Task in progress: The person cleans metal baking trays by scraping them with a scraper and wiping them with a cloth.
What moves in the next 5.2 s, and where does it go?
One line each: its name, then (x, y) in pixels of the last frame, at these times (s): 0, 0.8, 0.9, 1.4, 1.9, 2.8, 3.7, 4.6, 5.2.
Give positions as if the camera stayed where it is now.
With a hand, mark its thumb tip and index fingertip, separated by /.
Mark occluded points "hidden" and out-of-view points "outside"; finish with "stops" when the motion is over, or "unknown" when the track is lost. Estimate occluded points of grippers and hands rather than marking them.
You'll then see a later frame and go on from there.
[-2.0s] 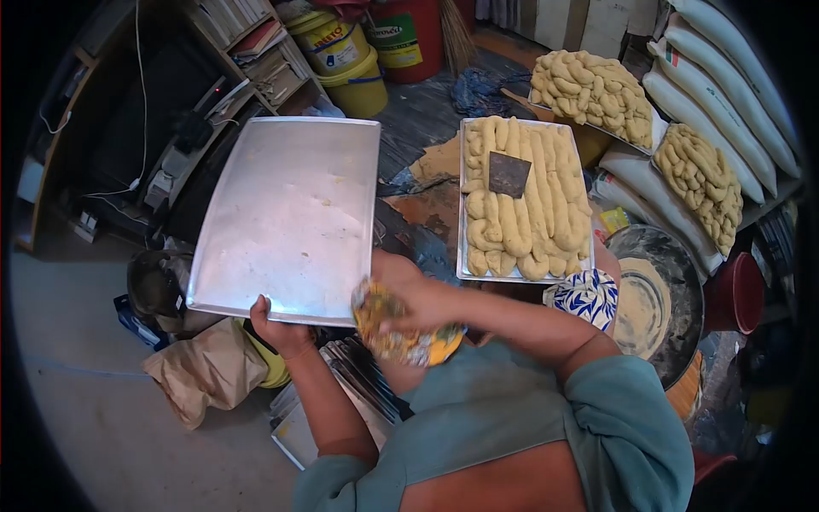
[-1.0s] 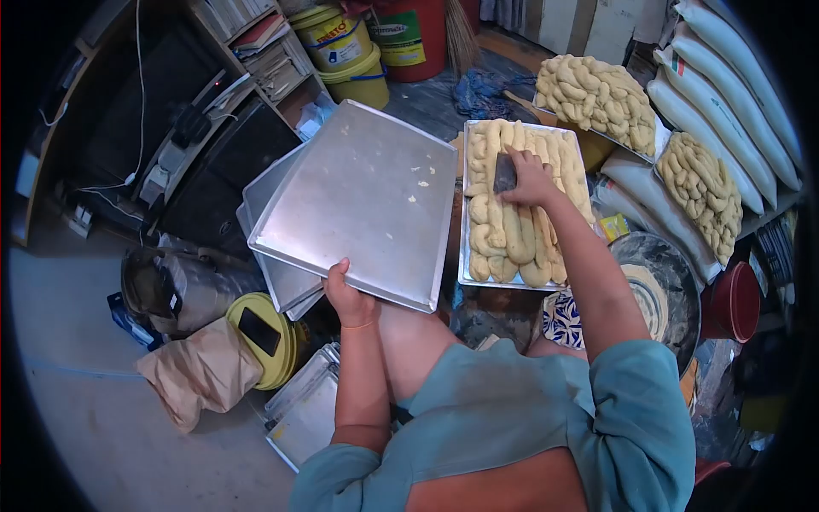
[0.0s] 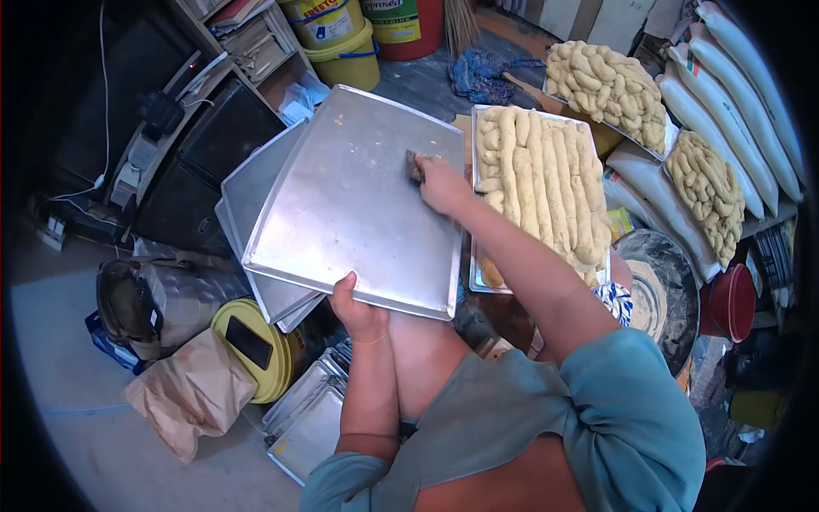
metal baking tray: (361, 201) (361, 195) (349, 192) (341, 207) (350, 207) (345, 196) (342, 210) (331, 209) (318, 233)
dark square scraper: (413, 168) (416, 144) (385, 208) (410, 169) (348, 139) (327, 261) (402, 122) (467, 83) (429, 177)
left hand: (350, 274)/(348, 247) (338, 278)/(340, 245) (339, 274)/(339, 242) (337, 280)/(331, 251) (345, 294)/(334, 259) (344, 290)/(327, 256) (328, 312)/(323, 271) (328, 300)/(322, 265) (328, 302)/(314, 271)
right hand: (429, 181)/(420, 157) (434, 148)/(421, 125) (412, 215)/(387, 186) (404, 175)/(411, 148) (335, 152)/(338, 123) (338, 288)/(324, 236) (388, 130)/(399, 118) (482, 80)/(465, 77) (435, 173)/(443, 184)

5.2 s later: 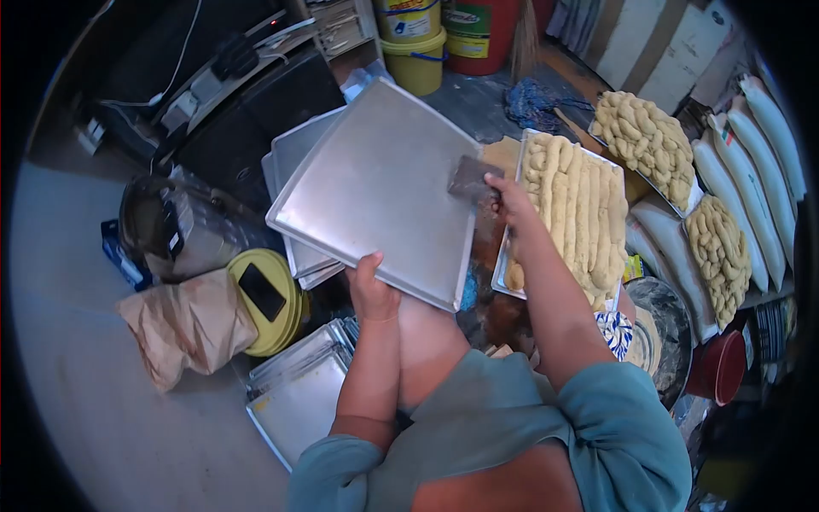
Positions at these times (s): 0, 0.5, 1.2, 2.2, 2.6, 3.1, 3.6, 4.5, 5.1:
metal baking tray: (380, 192) (380, 207) (330, 208) (363, 214) (365, 210) (363, 209) (354, 210) (334, 207) (334, 198)
yellow patterned cloth: hidden hidden hidden hidden hidden (373, 321) (384, 306) (429, 251) (357, 239)
dark square scraper: (475, 180) (551, 196) stops
left hand: (374, 254)/(364, 226) (359, 252)/(362, 227) (303, 276)/(306, 245) (400, 304)/(393, 298) (406, 307)/(395, 295) (359, 316)/(365, 295) (331, 280)/(344, 278) (314, 279)/(312, 249) (318, 353)/(296, 293)
right hand: (486, 175)/(490, 187) (537, 196)/(550, 175) (390, 307)/(358, 275) (376, 304)/(358, 281) (377, 301)/(360, 282) (378, 311)/(357, 283) (375, 345)/(357, 326) (451, 218)/(432, 207) (353, 292)/(308, 251)

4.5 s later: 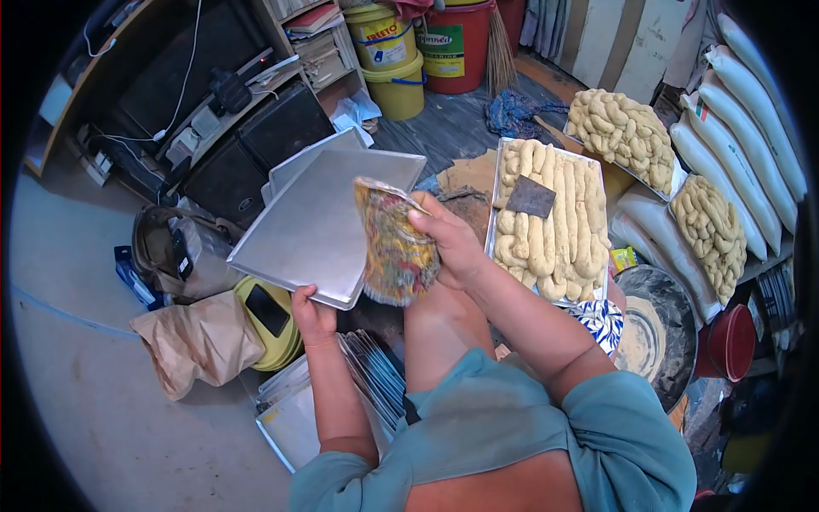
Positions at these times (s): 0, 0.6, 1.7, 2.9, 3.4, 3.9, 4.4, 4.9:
metal baking tray: (325, 223) (320, 210) (334, 248) (318, 265) (342, 230) (301, 259) (312, 274) (339, 236)
yellow patterned cloth: (397, 243) (340, 242) (310, 316) (420, 202) (354, 338) (443, 188) (425, 200) (475, 162)
left hand: (311, 286)/(308, 262) (312, 342)/(293, 294) (323, 364)/(314, 326) (278, 368)/(269, 324) (281, 336)/(280, 299) (256, 371)/(245, 329) (252, 391)/(240, 343) (270, 354)/(271, 323)
right hand: (411, 213)/(397, 207) (341, 288)/(300, 254) (316, 347)/(276, 324) (397, 204)/(396, 179) (364, 385)/(315, 353) (436, 197)/(440, 161) (399, 188)/(402, 163) (462, 141)/(473, 131)

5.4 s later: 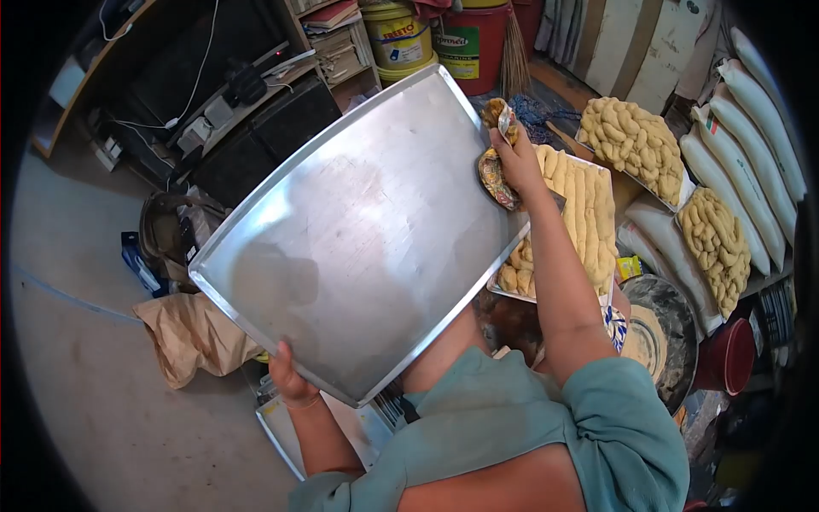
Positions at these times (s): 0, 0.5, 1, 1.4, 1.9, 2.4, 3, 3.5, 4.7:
metal baking tray: (361, 233) (356, 267) (362, 280) (367, 267) (371, 285) (379, 253) (353, 193) (362, 157) (341, 208)
yellow patterned cloth: (498, 156) (423, 145) (482, 129) (497, 132) (495, 238) (547, 251) (547, 203) (429, 291) (483, 265)
left hand: (275, 345)/(284, 318) (277, 373)/(287, 340) (286, 385)/(282, 352) (288, 379)/(286, 344) (289, 371)/(290, 344) (278, 344)/(281, 310) (241, 316)/(254, 276) (294, 263)/(292, 230) (419, 280)/(419, 256)
right hand: (492, 130)/(499, 121) (363, 174)/(359, 144) (472, 103)/(479, 101) (514, 97)/(490, 108) (486, 196)/(492, 190) (537, 226)/(532, 202) (545, 170)/(530, 170) (432, 237)/(424, 249) (497, 231)/(493, 218)

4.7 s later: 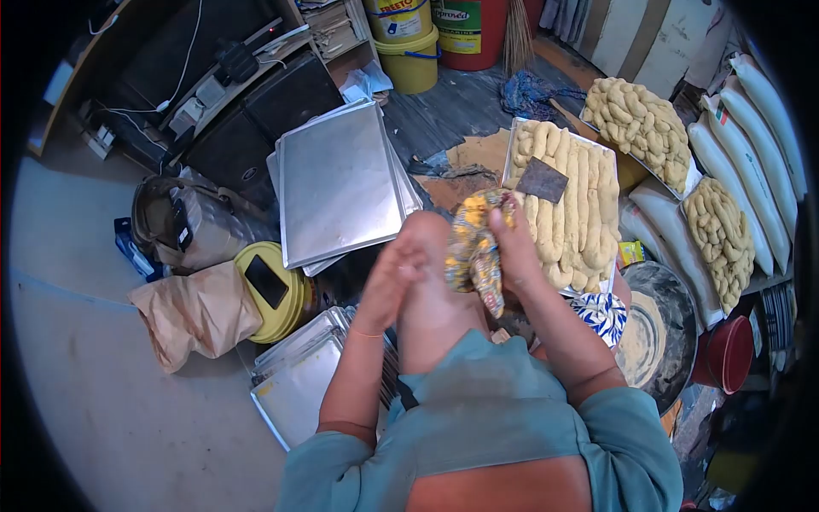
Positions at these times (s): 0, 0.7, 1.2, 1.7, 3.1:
yellow patterned cloth: (477, 246) (435, 268) (439, 267) (438, 269) (456, 309)
left hand: (409, 260)/(410, 235) (398, 274)/(377, 244) (426, 285)/(413, 257) (431, 290)/(415, 257) (434, 327)/(411, 299)

